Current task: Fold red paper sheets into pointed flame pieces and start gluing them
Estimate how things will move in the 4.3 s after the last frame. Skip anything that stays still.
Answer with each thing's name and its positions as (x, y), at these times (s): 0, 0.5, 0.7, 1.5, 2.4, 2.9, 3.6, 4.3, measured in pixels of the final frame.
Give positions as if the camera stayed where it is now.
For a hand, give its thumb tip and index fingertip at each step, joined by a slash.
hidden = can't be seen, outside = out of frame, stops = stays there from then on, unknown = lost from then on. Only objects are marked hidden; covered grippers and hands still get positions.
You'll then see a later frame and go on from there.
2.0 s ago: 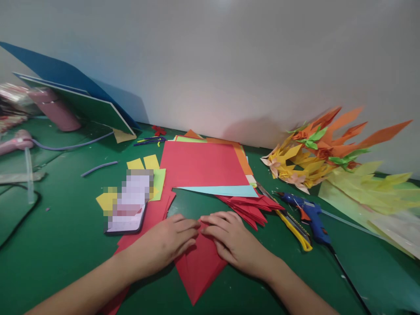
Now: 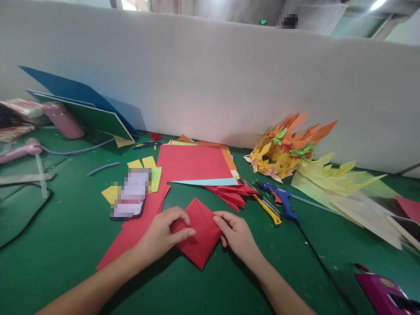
red paper sheet folded into a triangle: (199, 233) (199, 229) (195, 223) (201, 223) (197, 221) (197, 220) (197, 224) (196, 225)
left hand: (194, 227)/(187, 229) (189, 230)/(183, 229) (183, 222)/(176, 222) (179, 220)/(185, 228) (185, 232)/(186, 235) (182, 221)/(188, 222) (182, 223)/(191, 222) (183, 222)/(187, 230)
right hand: (212, 216)/(207, 220) (211, 211)/(208, 216) (210, 220)/(208, 220) (224, 221)/(212, 224) (213, 232)/(207, 235) (213, 222)/(202, 218) stops

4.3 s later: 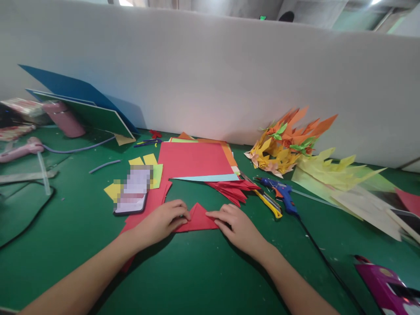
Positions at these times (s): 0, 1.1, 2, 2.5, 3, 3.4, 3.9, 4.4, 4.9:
red paper sheet folded into a triangle: (198, 220) (197, 221) (200, 226) (205, 218) (209, 228) (212, 223) (212, 225) (210, 226) (208, 228)
left hand: (185, 217)/(189, 224) (181, 223)/(193, 227) (191, 229)/(197, 205) (197, 218)/(193, 211) (200, 224)/(195, 215) (197, 212)/(192, 209) (194, 208)/(188, 212) (209, 223)/(204, 238) (196, 221)/(192, 216)
right hand: (215, 219)/(205, 215) (210, 217)/(202, 209) (208, 222)/(202, 208) (213, 211)/(211, 218) (213, 210)/(215, 222) (219, 207)/(218, 216) (220, 209)/(217, 220) (216, 210)/(212, 219) (209, 218)/(206, 213)

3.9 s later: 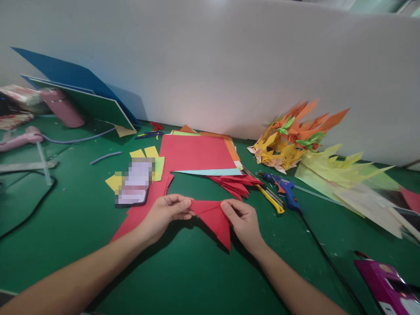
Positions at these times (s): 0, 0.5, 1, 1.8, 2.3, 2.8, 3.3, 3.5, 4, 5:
red paper sheet folded into a triangle: (214, 218) (211, 219) (210, 221) (205, 213) (206, 209) (206, 213) stops
left hand: (196, 201)/(190, 205) (211, 216)/(206, 231) (198, 214)/(193, 209) (196, 214)/(202, 223) (202, 217)/(199, 222) (193, 214)/(201, 207) (195, 209)/(197, 216) (194, 208)/(197, 215) (196, 210)/(200, 217) (196, 212)/(201, 219)
right hand: (222, 202)/(219, 213) (218, 204)/(214, 212) (210, 211)/(208, 206) (211, 214)/(209, 218) (205, 214)/(213, 222) (213, 212)/(206, 198) (215, 211)/(212, 214) (216, 212)/(212, 215) (215, 213)/(209, 216) (214, 215)/(206, 214)

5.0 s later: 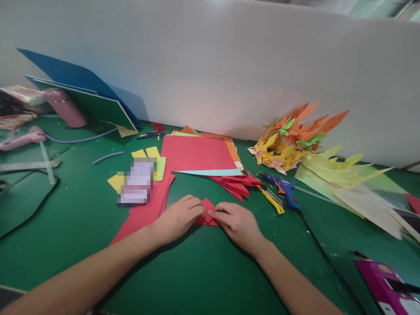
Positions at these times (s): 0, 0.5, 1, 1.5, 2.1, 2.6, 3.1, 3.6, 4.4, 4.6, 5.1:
red paper sheet folded into a triangle: (207, 214) (206, 214) (206, 213) (206, 211) (206, 211) (198, 218) (201, 214) (205, 216) (206, 209) (220, 206) (231, 184)
bunch of folded red paper pieces: (236, 185) (236, 185) (236, 185) (236, 185) (236, 185) (236, 185) (242, 184) (246, 182) (191, 157) (193, 178) (197, 183)
left hand: (196, 212)/(202, 219) (197, 215)/(198, 220) (190, 225)/(199, 222) (189, 230)/(204, 223) (186, 233)/(204, 222) (222, 195)/(234, 180) (233, 195)/(245, 173) (235, 185)/(238, 186) (183, 163)/(191, 157) (184, 183)/(201, 175) (198, 193)/(206, 181)
right hand: (214, 215)/(207, 214) (213, 216)/(207, 216) (219, 222)/(207, 215) (209, 226)/(203, 212) (206, 230)/(203, 215) (205, 224)/(202, 213) (206, 223)/(202, 211) (206, 222)/(202, 213) (216, 215)/(210, 212) (231, 207)/(223, 208) (241, 189)/(230, 184)

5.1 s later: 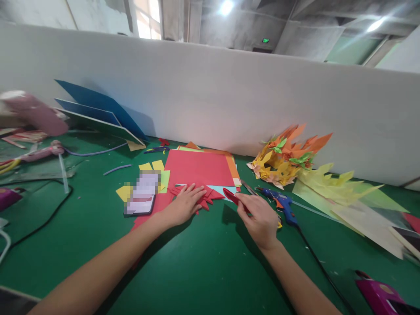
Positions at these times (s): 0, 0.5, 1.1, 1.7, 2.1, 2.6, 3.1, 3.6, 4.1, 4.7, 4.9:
red paper sheet folded into a triangle: (232, 197) (224, 205) (232, 222) (237, 219) (234, 225) (232, 233) (223, 229) (218, 238) (221, 236) stops
bunch of folded red paper pieces: (200, 194) (189, 187) (200, 196) stops
folded red paper triangle: hidden (209, 199) (210, 201) (210, 210) (212, 215) (210, 221) (207, 225) (202, 226) (197, 227) stops
left hand: (200, 205)/(208, 193) (202, 203)/(208, 196) (201, 206)/(206, 211) (199, 215)/(205, 224) (202, 219)/(208, 228) (203, 220)/(209, 222) (197, 224)/(206, 230) (204, 239)/(207, 241) (209, 260)/(215, 247) (207, 262)/(216, 248) (201, 258)/(216, 247)
right hand: (241, 202)/(231, 196) (226, 207)/(222, 208) (233, 224)/(228, 220) (235, 219)/(233, 218) (228, 226)/(225, 223) (226, 233)/(226, 233) (224, 228)/(217, 216) (224, 238)/(212, 229) (226, 248)/(211, 232) (226, 248)/(211, 236) (226, 248)/(211, 236)

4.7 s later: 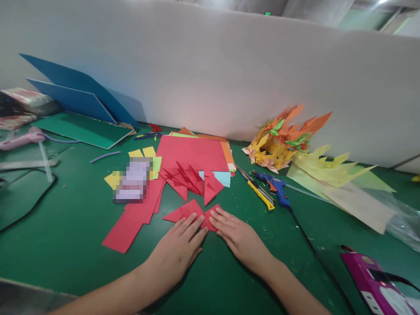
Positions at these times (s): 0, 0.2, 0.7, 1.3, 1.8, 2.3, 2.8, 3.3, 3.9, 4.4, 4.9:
red paper sheet folded into a triangle: (212, 219) (212, 218) (213, 219) (213, 220) (221, 224) stops
folded red paper triangle: (188, 211) (188, 210) (189, 210) (189, 208) (196, 212) (191, 214) (197, 214) (195, 211) (196, 211) (196, 211) (192, 212)
blue hot glue gun: (276, 186) (276, 186) (276, 186) (276, 186) (276, 186) (275, 185) (262, 188) (239, 209) (235, 217) (237, 219) (243, 212)
left hand: (199, 243)/(208, 231) (193, 240)/(208, 230) (197, 226)/(205, 226) (203, 223)/(201, 226) (199, 218)/(198, 216) (200, 220)/(201, 220) (199, 220)/(200, 219) (196, 219)/(196, 223) (196, 220)/(196, 223) (197, 220)/(196, 223) (199, 218)/(201, 222)
right hand: (217, 230)/(203, 220) (217, 230)/(203, 219) (218, 232)/(203, 221) (224, 224)/(213, 216) (274, 194)/(274, 196) (269, 194)/(264, 188) (264, 195)/(252, 205) (237, 219)/(238, 227) (236, 226)/(235, 229) (238, 230)/(235, 230) (241, 225)/(236, 197)

